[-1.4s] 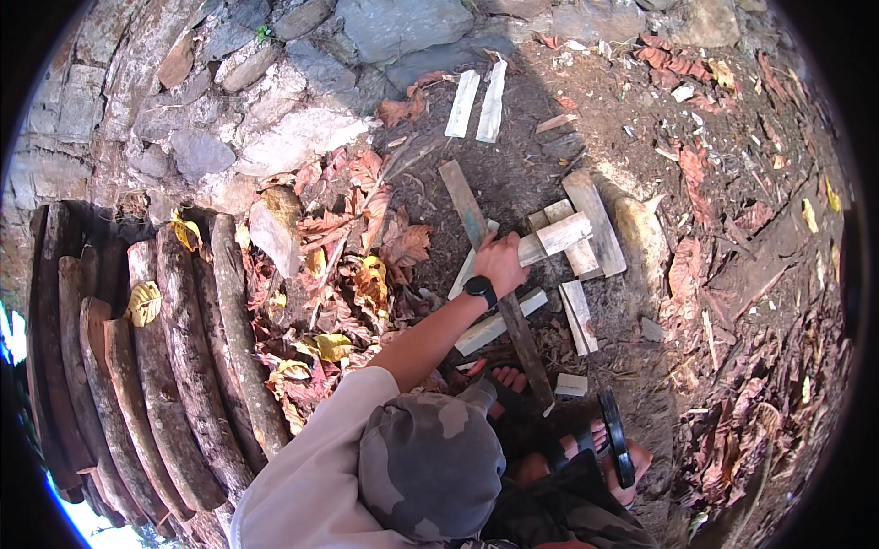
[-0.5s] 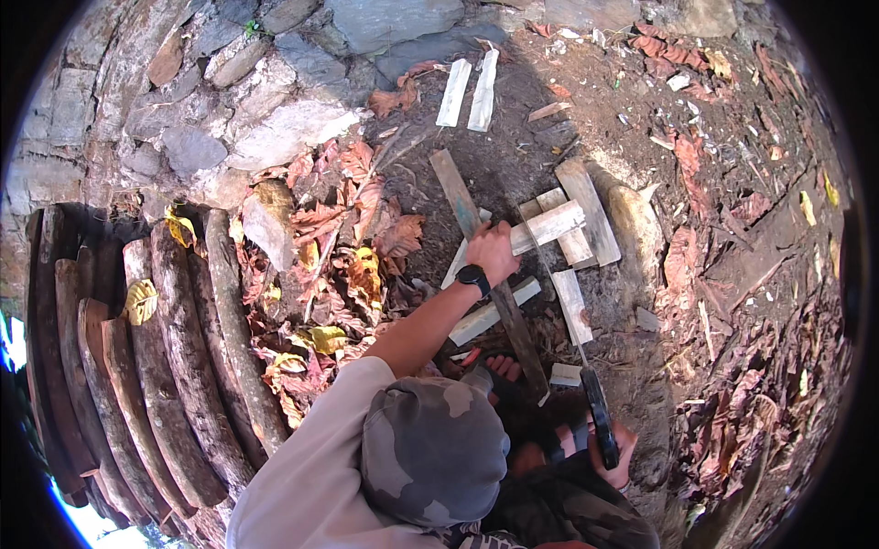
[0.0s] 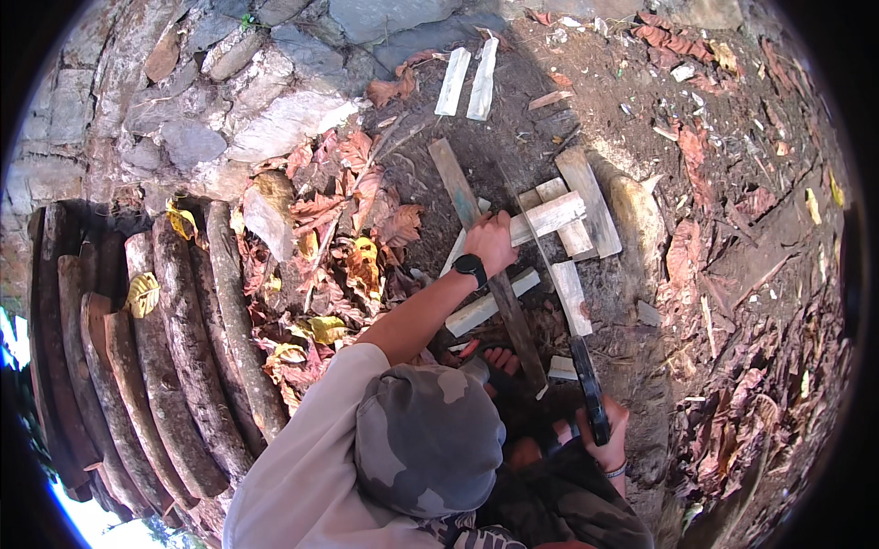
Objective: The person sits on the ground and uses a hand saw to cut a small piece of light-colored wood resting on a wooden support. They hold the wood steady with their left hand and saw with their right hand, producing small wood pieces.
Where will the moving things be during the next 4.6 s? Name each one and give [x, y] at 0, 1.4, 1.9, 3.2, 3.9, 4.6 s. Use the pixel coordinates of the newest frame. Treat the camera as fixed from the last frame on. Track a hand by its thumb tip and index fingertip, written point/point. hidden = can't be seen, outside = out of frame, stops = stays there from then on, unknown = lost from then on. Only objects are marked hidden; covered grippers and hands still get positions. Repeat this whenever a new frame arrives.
hand saw with black handle: [566, 316] [576, 338] [560, 297] [571, 329] [585, 352] [569, 313]
right hand: [585, 418]/[594, 420] [586, 432]/[595, 434] [574, 396]/[584, 402] [585, 428]/[594, 430] [594, 440]/[599, 441] [583, 398]/[593, 402]

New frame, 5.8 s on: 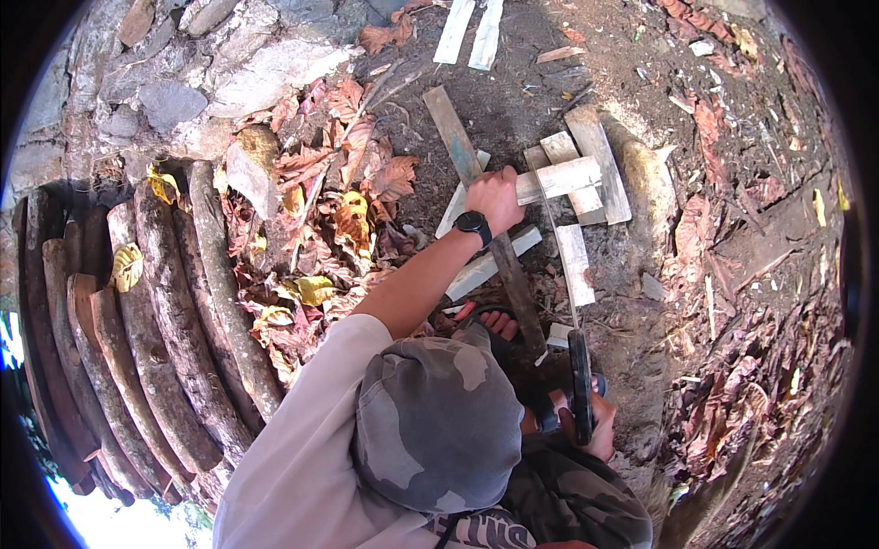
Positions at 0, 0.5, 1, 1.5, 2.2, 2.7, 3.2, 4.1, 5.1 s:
hand saw with black handle: [571, 309] [601, 358] [585, 326] [593, 355] [582, 306] [583, 302] [630, 282] [615, 289] [614, 283]
pale wood piece: [541, 184] [538, 179] [541, 179] [533, 178] [531, 178] [534, 181] [512, 188] [511, 186] [520, 117]
short pale wood block: hidden hidden hidden hidden hidden hidden [569, 168] [569, 168] [530, 135]
left hand: [516, 206]/[509, 186] [518, 202]/[506, 181] [517, 206]/[509, 179] [507, 204]/[500, 181] [509, 201]/[500, 181] [511, 202]/[502, 178] [509, 201]/[500, 175] [510, 202]/[503, 171] [514, 140]/[496, 110]
right hand: [573, 407]/[581, 404] [597, 421]/[606, 422] [589, 425]/[599, 430] [589, 427]/[595, 425] [592, 417]/[598, 417] [599, 419]/[605, 418] [597, 422]/[601, 423] [595, 398]/[597, 403] [598, 394]/[596, 398]

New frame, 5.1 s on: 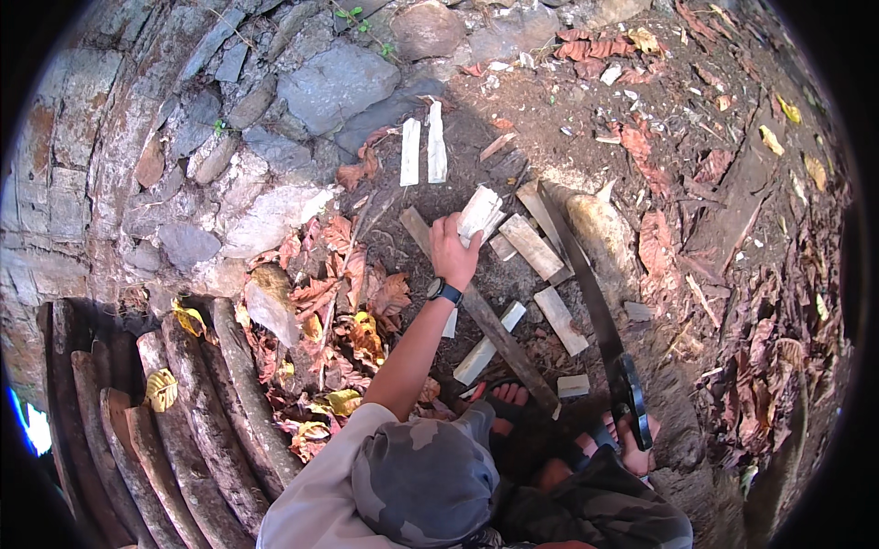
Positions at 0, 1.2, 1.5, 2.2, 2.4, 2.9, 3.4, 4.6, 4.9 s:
hand saw with black handle: [602, 323] [598, 325] [597, 323] [600, 318] [600, 316] [602, 315] [602, 318] [551, 332] [553, 333]
tan wood slat: [530, 247] [500, 245] [508, 266] [511, 274] [511, 273] [509, 274] [507, 273] [514, 275] [515, 276]
left hand: [479, 235]/[457, 214] [491, 272]/[477, 245] [501, 289]/[483, 265] [493, 314]/[471, 280] [492, 310]/[476, 279] stops
right hand: [621, 423]/[620, 428] [618, 426]/[618, 427] [618, 426]/[620, 428] [618, 428]/[625, 424] [619, 426]/[624, 424] [615, 429]/[620, 426] [619, 425]/[621, 424] [583, 429]/[590, 430] [582, 434]/[591, 433]

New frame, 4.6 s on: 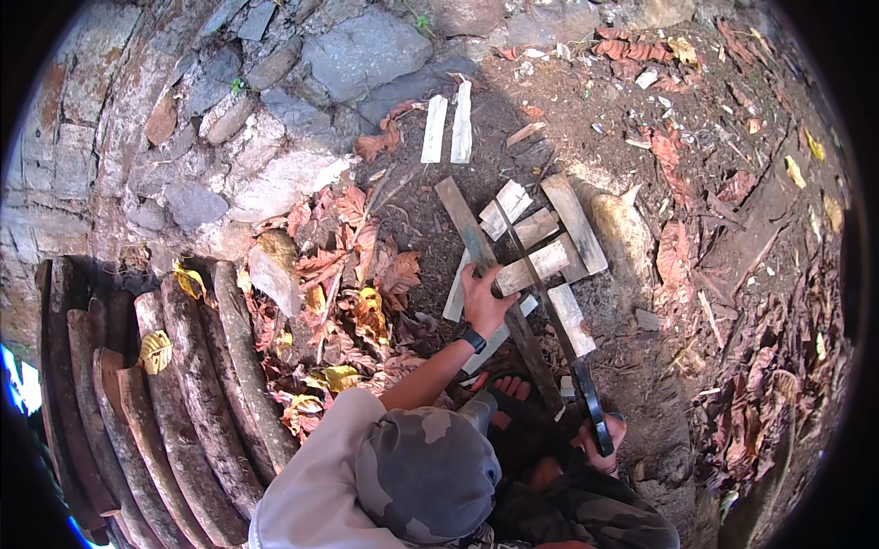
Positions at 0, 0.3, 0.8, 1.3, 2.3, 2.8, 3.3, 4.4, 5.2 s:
hand saw with black handle: [560, 329] [562, 331] [565, 330] [558, 326] [569, 345] [571, 342] [574, 356] [569, 333] [566, 335]
pale wood piece: [503, 206] [503, 206] [503, 206] [489, 181] [468, 174] stops
short pale wood block: [511, 214] [511, 214] [511, 214] [495, 189] [488, 185] stops

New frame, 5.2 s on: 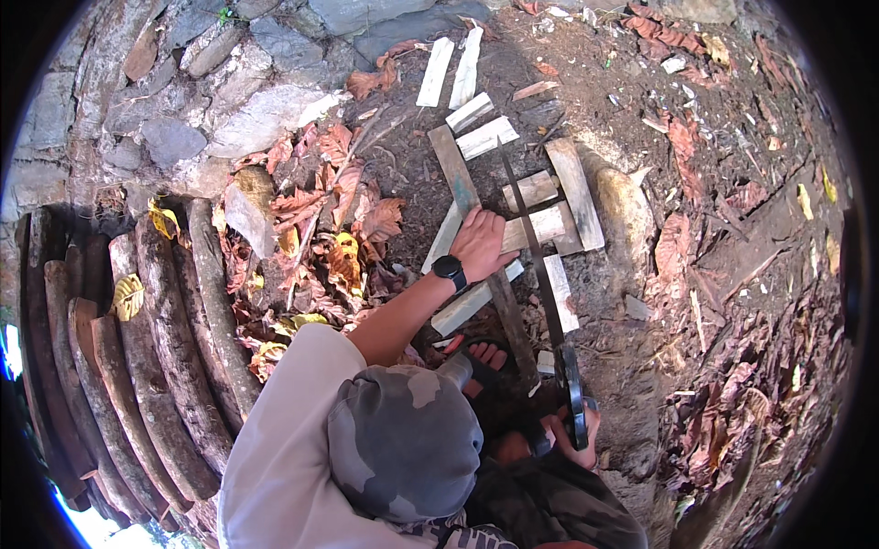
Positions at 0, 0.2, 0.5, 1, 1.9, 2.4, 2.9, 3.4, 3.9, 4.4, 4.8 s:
hand saw with black handle: [552, 309] [563, 331] [549, 278] [557, 310] [552, 304] [551, 301] [556, 316] [562, 332] [563, 329] [551, 304] [552, 277]
right hand: [552, 417]/[561, 419] [566, 456]/[574, 457] [552, 388]/[558, 392] [564, 404]/[574, 409] [558, 418]/[566, 421] [556, 416]/[563, 418] [564, 431]/[569, 434] [568, 447]/[573, 449] [564, 446]/[571, 448] [556, 421]/[561, 424] [561, 400]/[567, 404]

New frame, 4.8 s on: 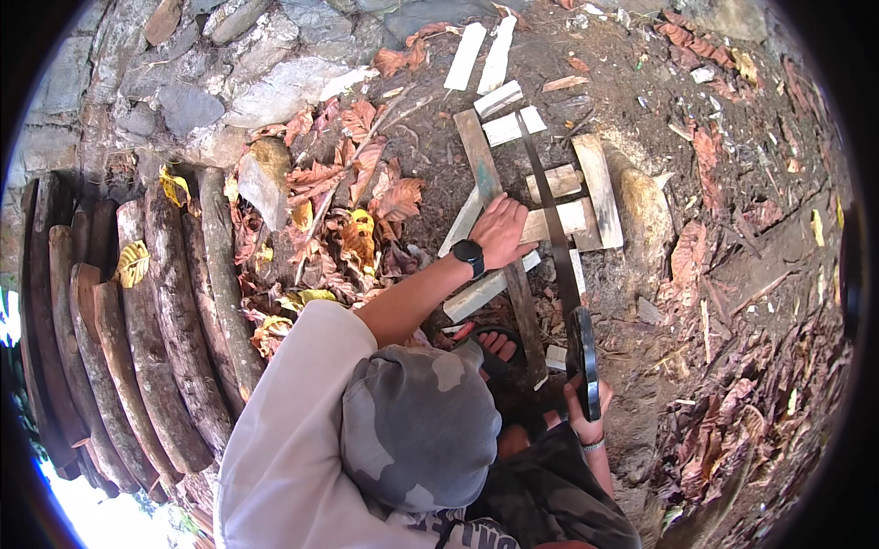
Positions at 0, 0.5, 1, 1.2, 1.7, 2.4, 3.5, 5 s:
hand saw with black handle: [566, 272] [570, 300] [575, 328] [564, 273] [566, 279] [563, 267] [563, 275] [566, 285]
right hand: [566, 396]/[572, 400] [569, 416]/[575, 420] [572, 442]/[576, 444] [566, 388]/[569, 396] [568, 400]/[572, 404] [565, 385]/[567, 393] [562, 392]/[567, 400] [564, 395]/[565, 403]

